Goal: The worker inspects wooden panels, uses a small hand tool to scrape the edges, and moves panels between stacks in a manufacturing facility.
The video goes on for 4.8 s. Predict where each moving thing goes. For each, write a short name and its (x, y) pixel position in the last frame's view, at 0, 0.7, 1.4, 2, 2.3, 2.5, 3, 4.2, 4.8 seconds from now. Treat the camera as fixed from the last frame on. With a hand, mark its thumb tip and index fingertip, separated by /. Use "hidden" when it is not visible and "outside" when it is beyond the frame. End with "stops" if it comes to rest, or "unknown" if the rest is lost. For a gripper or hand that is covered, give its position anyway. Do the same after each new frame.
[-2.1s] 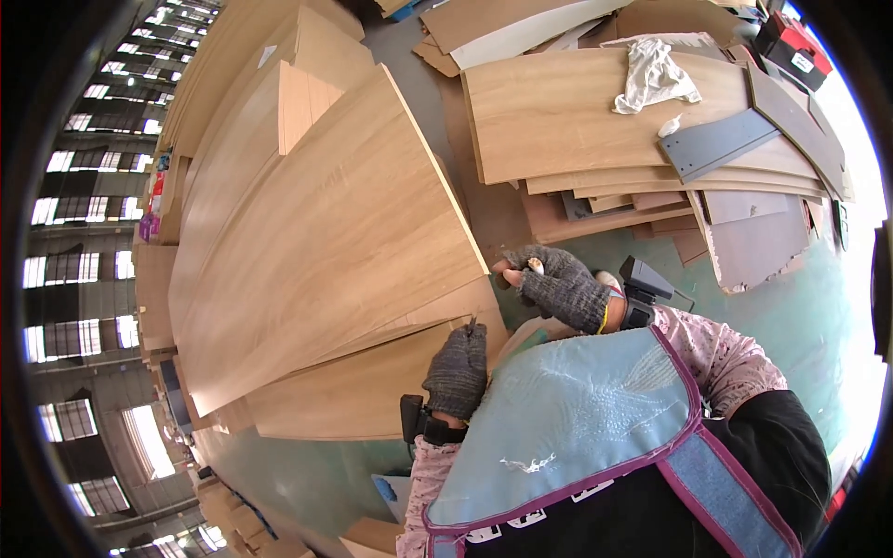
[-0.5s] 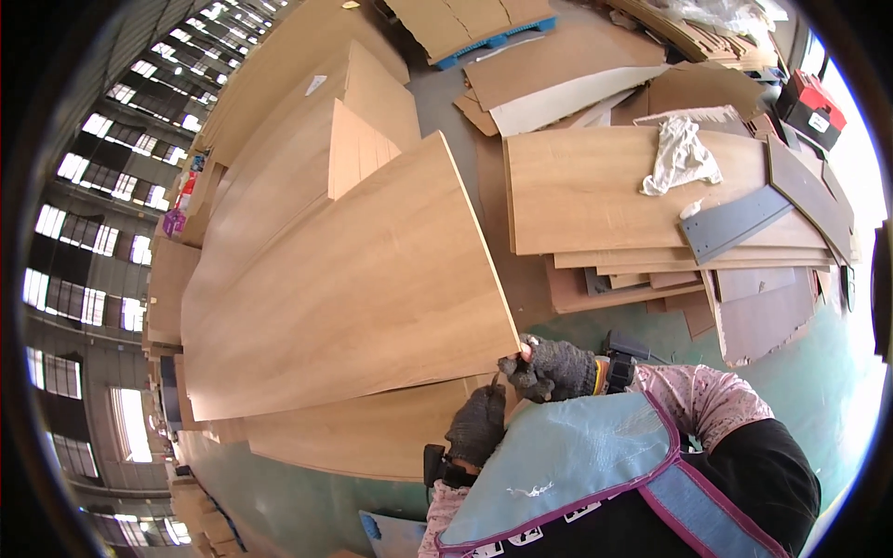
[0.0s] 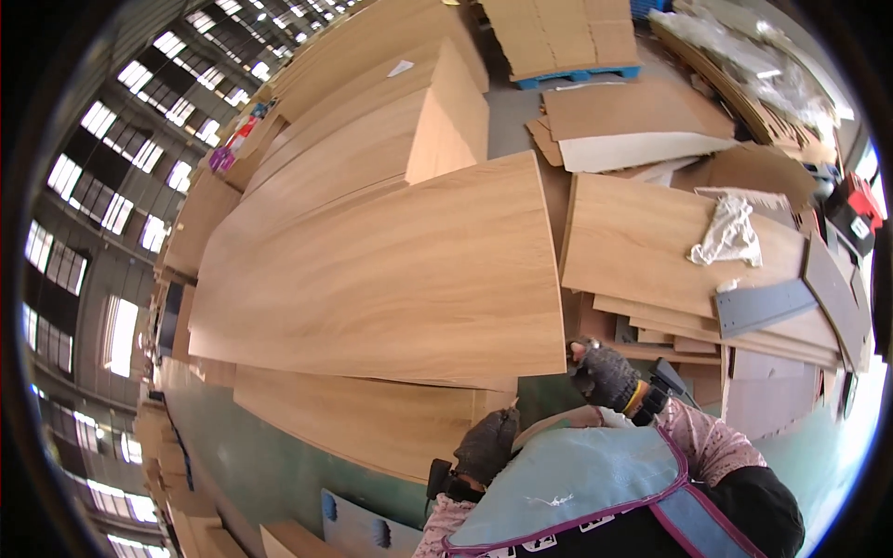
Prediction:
long light wood panel: (349, 421) (349, 421) (349, 421) (349, 421) (349, 421) (349, 421) (349, 421) (380, 414) (383, 430)
small metal scraper blade: (512, 405) (482, 414) (480, 493) (478, 519) (474, 529) (453, 521) (393, 480) (369, 476) hidden
small tool with white-tan handle: (576, 349) hidden hidden (608, 443) (644, 494) (609, 497) (491, 459) (474, 399) (489, 433)
left hand: (517, 425)/(512, 420) (485, 429)/(487, 421) (485, 498)/(488, 501) (483, 521)/(487, 526) (477, 534)/(480, 539) (460, 525)/(463, 529) (404, 481)/(405, 480) (383, 477)/(379, 475) (379, 491)/(371, 492)
right hand: (574, 348)/(566, 344) (595, 292)/(590, 277) (604, 344)/(602, 349) (608, 444)/(608, 441) (641, 494)/(642, 492) (607, 500)/(610, 497) (486, 464)/(491, 458) (470, 406)/(473, 395) (476, 434)/(485, 423)

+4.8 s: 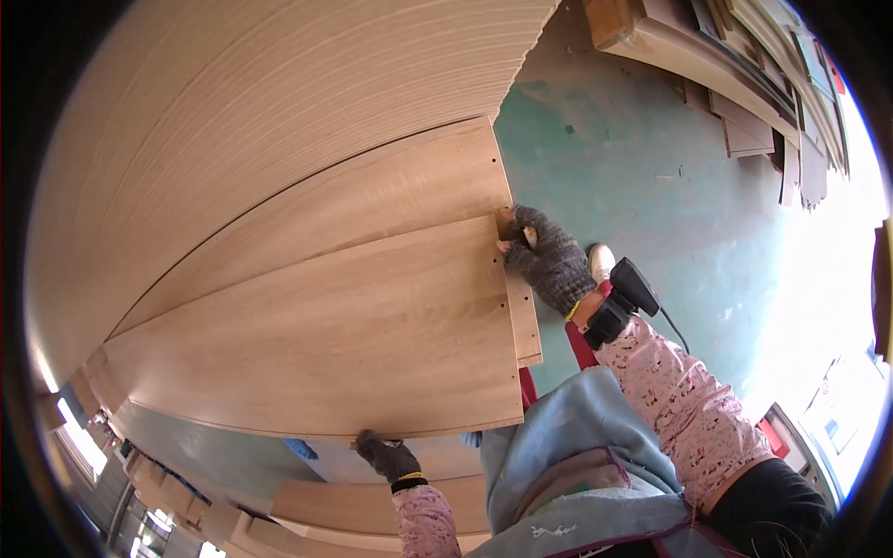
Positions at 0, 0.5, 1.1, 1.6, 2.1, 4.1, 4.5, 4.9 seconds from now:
long light wood panel: (300, 339) (311, 342) (295, 344) (264, 371) (233, 379) (189, 470) (173, 471) (143, 492)
small tool with white-tan handle: (529, 236) (514, 210) (555, 230) hidden hidden hidden hidden hidden
left hand: (364, 435)/(352, 436) (367, 437)/(357, 437) (369, 432)/(357, 427) (352, 442)/(353, 431) (302, 443)/(310, 431) (286, 469)/(289, 469) (257, 459)/(255, 456) (197, 450)/(195, 453)
right hand: (501, 249)/(507, 218) (489, 220)/(506, 206) (531, 237)/(531, 231) (524, 397)/(526, 381) (537, 379)/(537, 378) (706, 360)/(695, 340) (722, 258)/(724, 295) (746, 295)/(749, 330)

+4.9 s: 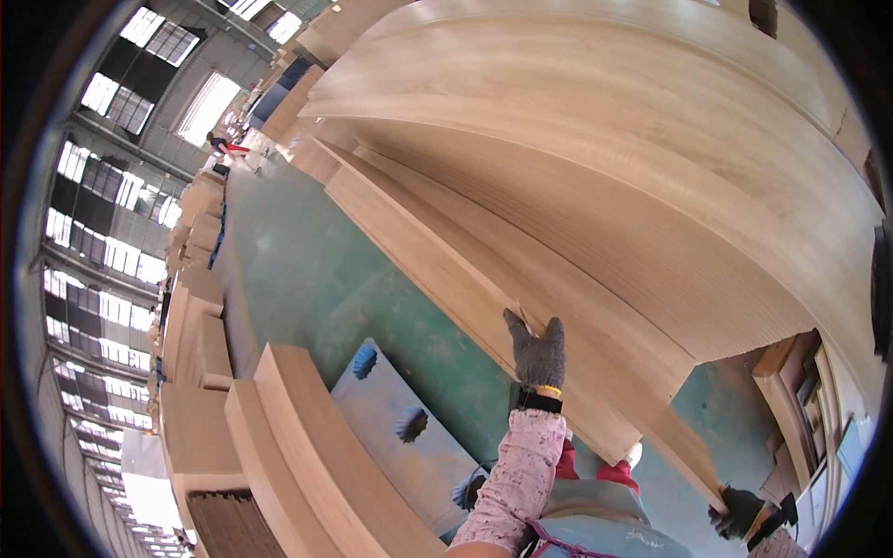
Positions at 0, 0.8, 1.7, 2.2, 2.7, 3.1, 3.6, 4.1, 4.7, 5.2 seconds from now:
long light wood panel: (495, 279) (507, 293) (490, 301) (478, 312) (491, 339) (493, 362) (480, 372) (485, 379) (488, 385) (455, 415)
small metal scraper blade: hidden (503, 331) hidden hidden hidden hidden hidden hidden hidden (490, 530)
left hand: (554, 322)/(510, 312) (528, 323)/(520, 321) (597, 412)/(608, 410) (586, 418)/(596, 417) (585, 449)/(594, 446) (572, 469)/(579, 466) (533, 483)/(556, 476) (534, 495)/(557, 484) (521, 509)/(543, 502) (503, 532)/(493, 526)
right hand: (726, 490)/(717, 508) (680, 465)/(687, 453) (642, 507)/(650, 500) (634, 536)/(639, 519) (638, 550)/(644, 530) outside/(620, 550) outside outside outside outside

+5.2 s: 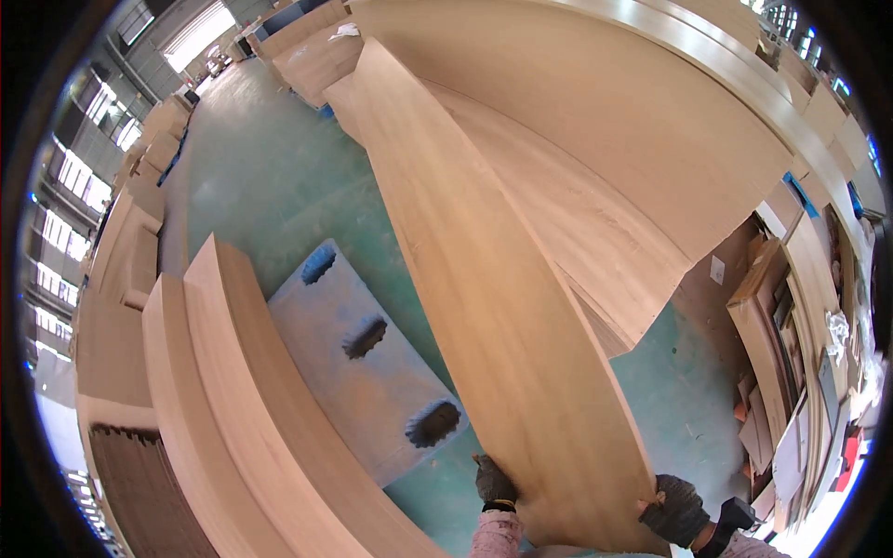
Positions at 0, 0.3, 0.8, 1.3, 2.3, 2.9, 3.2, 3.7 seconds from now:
long light wood panel: (474, 265) (470, 274) (488, 279) (501, 278) (586, 281) (613, 301) (610, 303) (585, 264)
small metal scraper blade: (477, 459) (464, 469) (473, 472) (493, 485) (584, 404) (587, 384) (566, 396) (511, 441)
small tool with white-tan handle: (657, 497) (663, 469) (664, 429) (675, 428) (735, 400) (666, 480) (664, 478) hidden
left hand: (496, 460)/(481, 453) (482, 474)/(469, 466) (495, 473)/(484, 469) (517, 486)/(503, 477) (599, 399)/(581, 402) (599, 383)/(588, 384) (581, 404)/(577, 407) (527, 448)/(525, 450)
right hand: (635, 511)/(651, 498) (643, 484)/(656, 472) (653, 442)/(656, 433) (666, 439)/(670, 432) (737, 396)/(733, 400) (672, 475)/(661, 479) (671, 472)/(659, 476) (673, 456)/(670, 454)

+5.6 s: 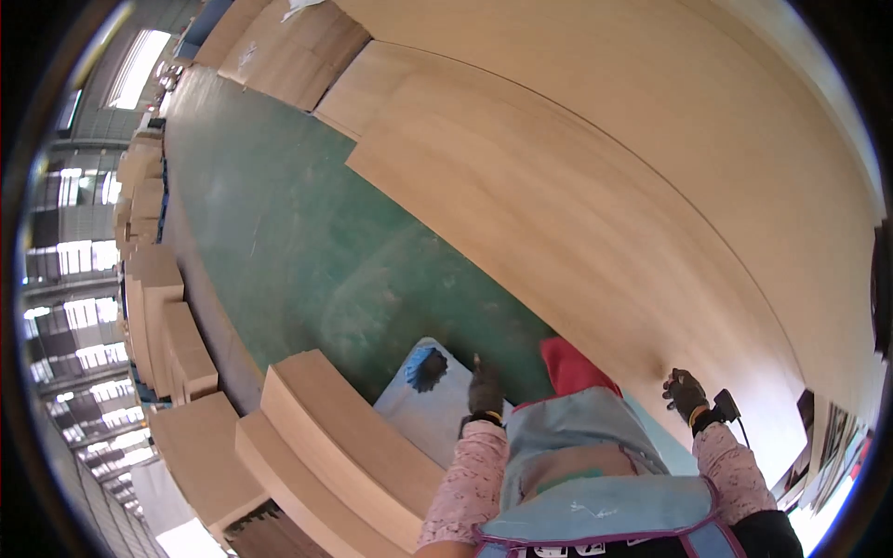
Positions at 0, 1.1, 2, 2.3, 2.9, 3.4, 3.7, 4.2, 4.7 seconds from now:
long light wood panel: (586, 251) (531, 170) (529, 169) (544, 187) (585, 247) stops
small metal scraper blade: (476, 360) (356, 173) (358, 179) (402, 249) (447, 322) (509, 417) (491, 436) (467, 459) hidden
left hand: (496, 377)/(495, 366) (366, 169)/(363, 171) (364, 177)/(364, 179) (425, 247)/(424, 243) (495, 390)/(487, 381) (517, 424)/(515, 414) (479, 456)/(477, 448) (481, 466)/(476, 464) (605, 458)/(611, 445)
right hand: (671, 379)/(669, 377) (530, 258)/(535, 255) (533, 261)/(537, 260) (528, 250)/(533, 247) (659, 316)/(657, 316) (678, 354)/(677, 358) (635, 401)/(644, 396) (660, 433)/(667, 432) (738, 461)/(736, 463)

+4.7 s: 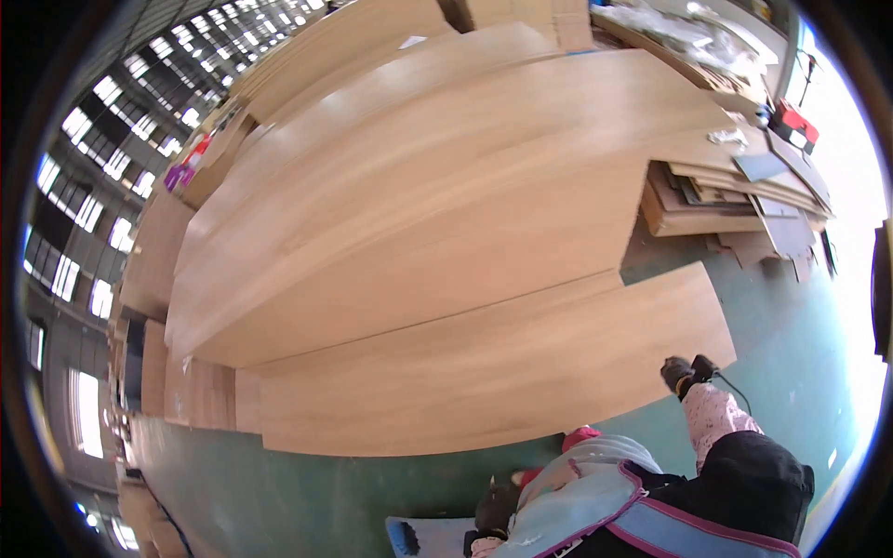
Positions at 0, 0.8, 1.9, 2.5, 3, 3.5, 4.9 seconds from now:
small metal scraper blade: hidden hidden (633, 474) (670, 433) (658, 492) stops
left hand: (503, 496)/(498, 486) (549, 506)/(551, 508) (644, 469)/(645, 469) (687, 435)/(681, 430) (673, 486)/(669, 486) stops
right hand: (658, 367)/(661, 368) (715, 366)/(718, 367) (729, 309)/(734, 324) (732, 281)/(727, 286) (723, 309)/(716, 296) (713, 321)/(701, 307) (706, 305)/(701, 303)

